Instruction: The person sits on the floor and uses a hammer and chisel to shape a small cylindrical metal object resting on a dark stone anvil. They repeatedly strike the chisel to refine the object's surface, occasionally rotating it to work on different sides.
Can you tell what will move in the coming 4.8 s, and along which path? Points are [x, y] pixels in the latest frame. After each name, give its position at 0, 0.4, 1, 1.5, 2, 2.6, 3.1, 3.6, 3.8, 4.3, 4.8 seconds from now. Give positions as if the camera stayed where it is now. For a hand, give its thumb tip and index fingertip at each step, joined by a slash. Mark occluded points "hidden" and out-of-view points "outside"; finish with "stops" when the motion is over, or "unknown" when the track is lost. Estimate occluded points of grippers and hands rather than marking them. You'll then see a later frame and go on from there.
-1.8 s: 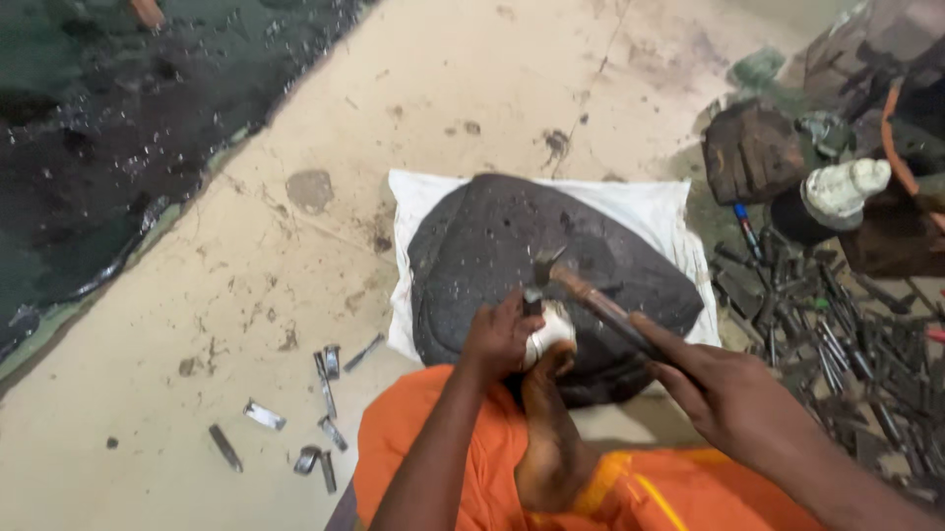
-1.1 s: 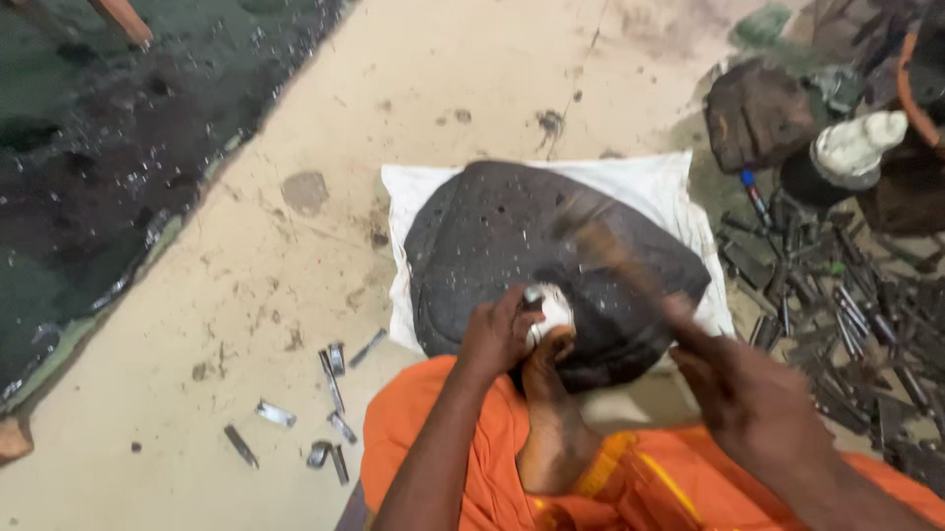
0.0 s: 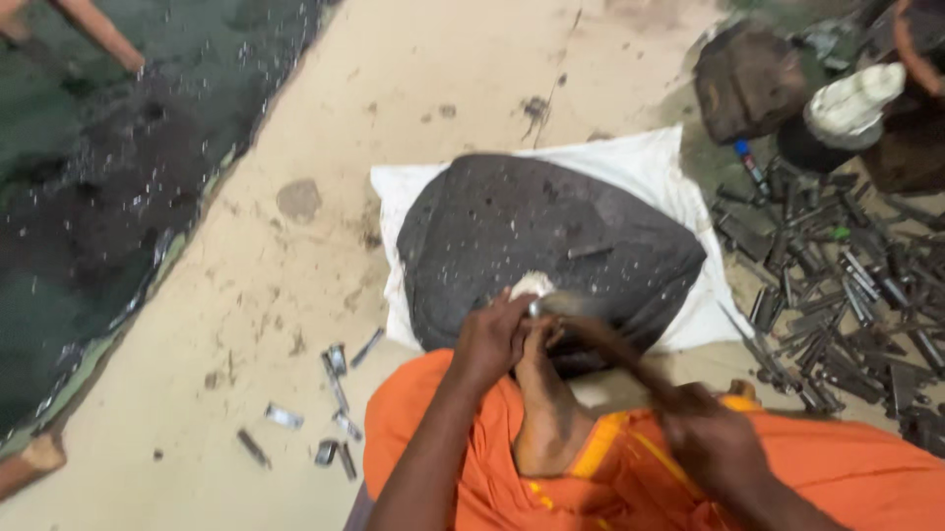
wooden-handled hammer: [620, 354] [645, 275] [517, 213] [527, 209] [513, 71] [549, 169] [629, 80] [570, 266] [689, 176] [599, 281] [713, 288]
short steel chisel: [533, 310] [468, 284] [459, 283] [463, 271] [488, 267] [498, 270] [498, 273] [510, 275] [510, 278] [520, 285] [527, 290]
silver cylindrical workpiece: [530, 294] [523, 299] [522, 299] [546, 307] stops
left hand: [533, 320]/[537, 296] [482, 281]/[480, 268] [470, 277]/[467, 264] [469, 262]/[471, 252] [496, 278]/[492, 269] [507, 283]/[502, 273] [506, 286]/[502, 272] [514, 291]/[505, 264] [517, 291]/[510, 268] [520, 297]/[520, 290] [527, 311]/[527, 305]
right hand: [675, 413]/[667, 364] [615, 312]/[611, 302] [492, 258]/[515, 235] [528, 258]/[549, 250] [549, 172]/[534, 107] [623, 200]/[616, 193] [630, 219]/[640, 196] [632, 320]/[615, 272] [673, 296]/[680, 244] [664, 361]/[652, 310] [706, 363]/[711, 330]

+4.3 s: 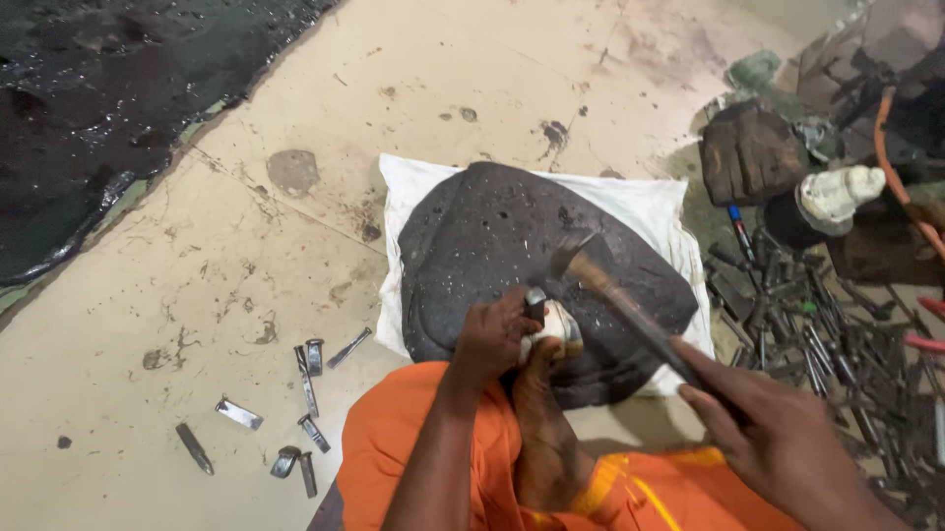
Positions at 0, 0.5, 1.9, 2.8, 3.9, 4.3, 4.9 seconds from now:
wooden-handled hammer: [635, 317] [756, 343] [598, 267] [586, 240] [585, 266] [616, 278] [651, 245]
short steel chisel: [534, 305] [540, 312] [488, 276] [498, 289] [516, 283] [523, 284] [527, 289]
silver cylindrical workpiece: [552, 330] [552, 330] [535, 318] [550, 326] stops
left hand: [533, 318]/[534, 311] [537, 333]/[538, 327] [499, 282]/[497, 270] [510, 291]/[511, 285] [529, 299]/[527, 284] stops
right hand: [698, 411]/[690, 355] [741, 418]/[749, 385] [563, 291]/[564, 268] [624, 283]/[620, 248] [667, 292]/[649, 275] [673, 314]/[663, 280] [700, 319]/[703, 267]

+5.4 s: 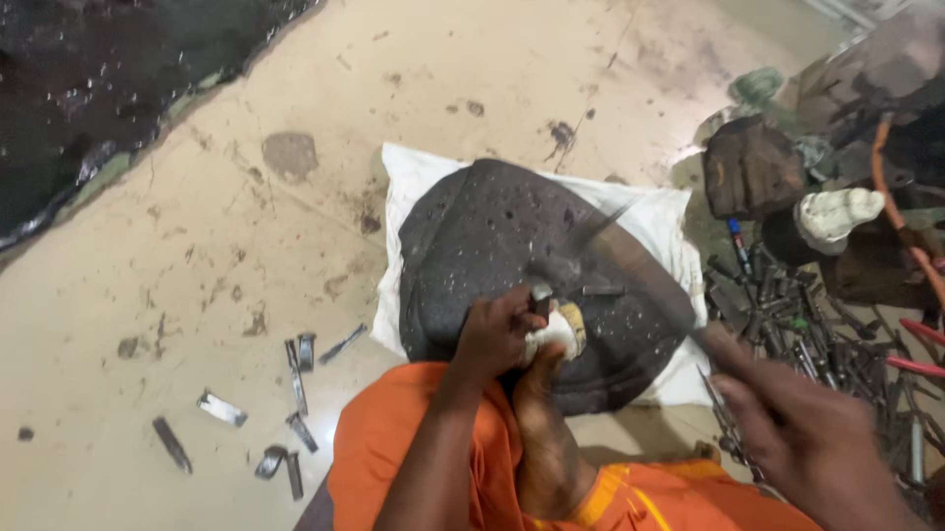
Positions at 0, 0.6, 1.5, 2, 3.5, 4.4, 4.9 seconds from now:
wooden-handled hammer: [667, 302] [641, 344] [645, 388] [626, 294] [592, 267] [778, 146] [644, 322]
short steel chisel: [540, 299] [545, 312] [559, 335] [506, 283] [521, 286] [533, 293] [543, 303]
left hand: [541, 319]/[538, 298] [544, 329]/[546, 305] [551, 341]/[557, 317] [511, 291]/[515, 279] [532, 298]/[526, 289] [539, 308]/[524, 281] [541, 318]/[530, 290]
right hand: [726, 386]/[723, 334] [694, 440]/[701, 390] [681, 466]/[690, 420] [590, 324]/[594, 293] [637, 287]/[629, 262] [728, 269]/[730, 214] [696, 385]/[681, 330]

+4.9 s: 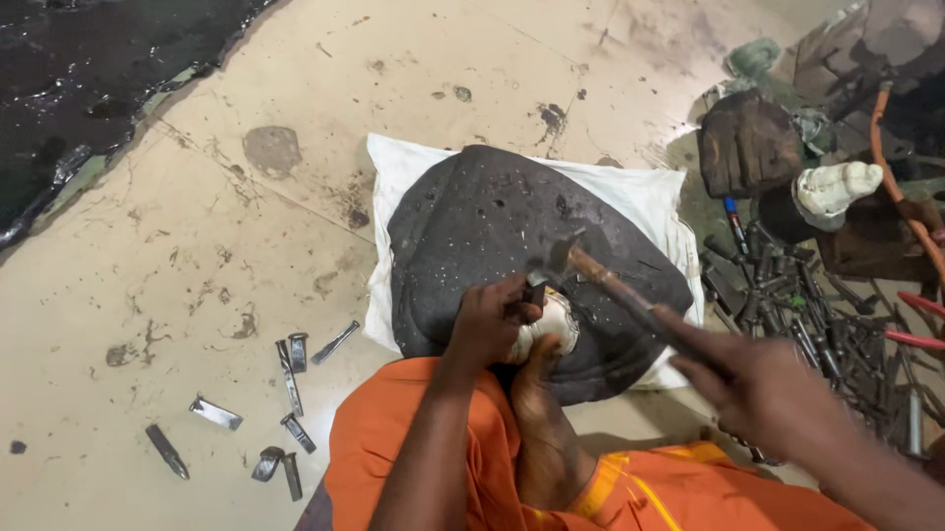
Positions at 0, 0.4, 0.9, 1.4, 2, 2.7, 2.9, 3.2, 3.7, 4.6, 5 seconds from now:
wooden-handled hammer: [638, 307] [674, 298] [707, 342] [699, 367] [678, 388] [590, 258] [541, 251] [587, 244] [631, 162] [594, 265] [622, 263]
short steel chisel: [534, 291] [540, 294] [540, 301] [547, 315] [529, 317] [480, 265] [478, 278] [474, 278] [511, 281] [520, 285] [524, 285]
silver cylindrical workpiece: [546, 326] [546, 326] [546, 326] [546, 326] [546, 326] [533, 310] [534, 321] [544, 323] stops
left hand: [533, 306]/[521, 278] [545, 317]/[537, 286] [539, 321]/[545, 308] [537, 325]/[550, 307] [519, 311]/[527, 294] [489, 272]/[490, 257] [491, 283]/[493, 270] [481, 282]/[481, 267] [518, 292]/[515, 279] [527, 299]/[525, 284] [530, 301]/[531, 288]
right hand: [693, 369]/[676, 314] [714, 388]/[721, 336] [700, 425]/[694, 376] [709, 426]/[727, 385] [686, 435]/[704, 404] [556, 274]/[560, 259] [529, 285]/[546, 277] [571, 286]/[584, 284] [660, 259]/[658, 208] [653, 308]/[648, 276] [683, 315]/[681, 274]

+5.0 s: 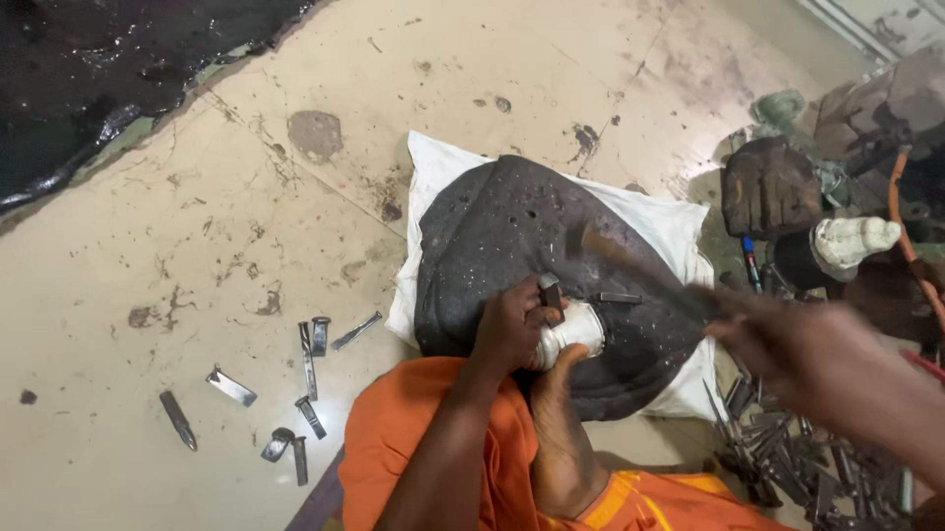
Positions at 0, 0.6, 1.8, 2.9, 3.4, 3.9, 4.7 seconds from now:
wooden-handled hammer: [657, 280] [687, 339] [801, 407] [749, 154] [751, 118] [646, 300] [812, 348]
short steel chisel: [549, 294] [559, 302] [565, 326] [533, 287] [535, 286] [549, 298] [557, 320]
left hand: [554, 310]/[556, 298] [559, 314]/[561, 304] [555, 340]/[569, 325] [540, 298]/[540, 287] [542, 299]/[541, 287] [551, 312]/[550, 304] [558, 330]/[565, 309]
right hand: [717, 337]/[716, 297] [724, 416]/[718, 385] [755, 460]/[769, 420] [766, 265]/[751, 257] [734, 211]/[752, 235] [681, 351]/[670, 289] [779, 427]/[786, 392]

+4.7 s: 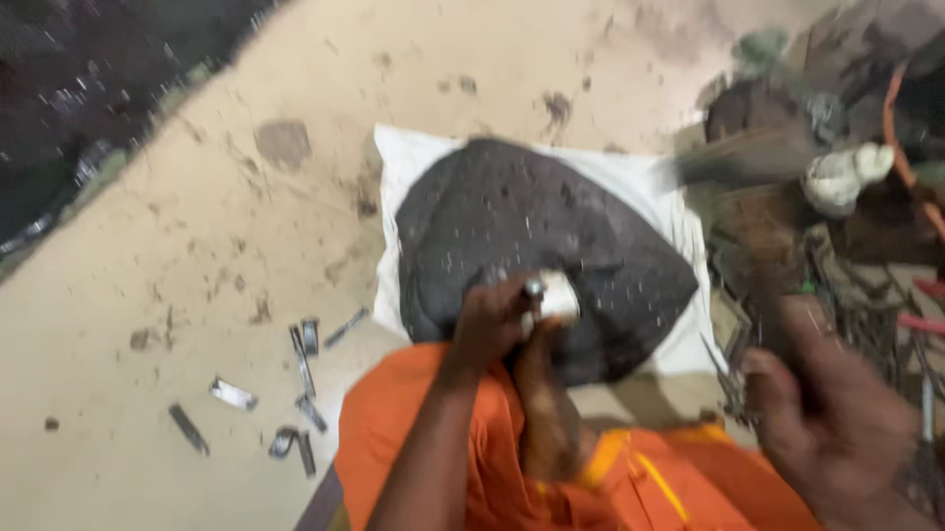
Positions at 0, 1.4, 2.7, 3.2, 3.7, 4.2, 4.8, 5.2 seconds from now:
wooden-handled hammer: [775, 288] [608, 275] [713, 43] [589, 282] [622, 241] [724, 248] [752, 338] [747, 424]
short steel chisel: [532, 292] [492, 257] [516, 267] [525, 273] [526, 277] [531, 284] [534, 298] [540, 306]
left hand: [534, 302]/[539, 281] [497, 268]/[500, 252] [523, 278]/[521, 268] [528, 284]/[520, 281] [525, 286]/[526, 277] [527, 289]/[535, 282] [538, 304]/[542, 289] [537, 315]/[544, 299]
right hand: [749, 369]/[755, 335] [571, 290]/[570, 261] [691, 173]/[691, 103] [634, 298]/[624, 258] [686, 321]/[681, 254] [721, 345]/[730, 306] [739, 394]/[771, 343] [688, 416]/[700, 367]

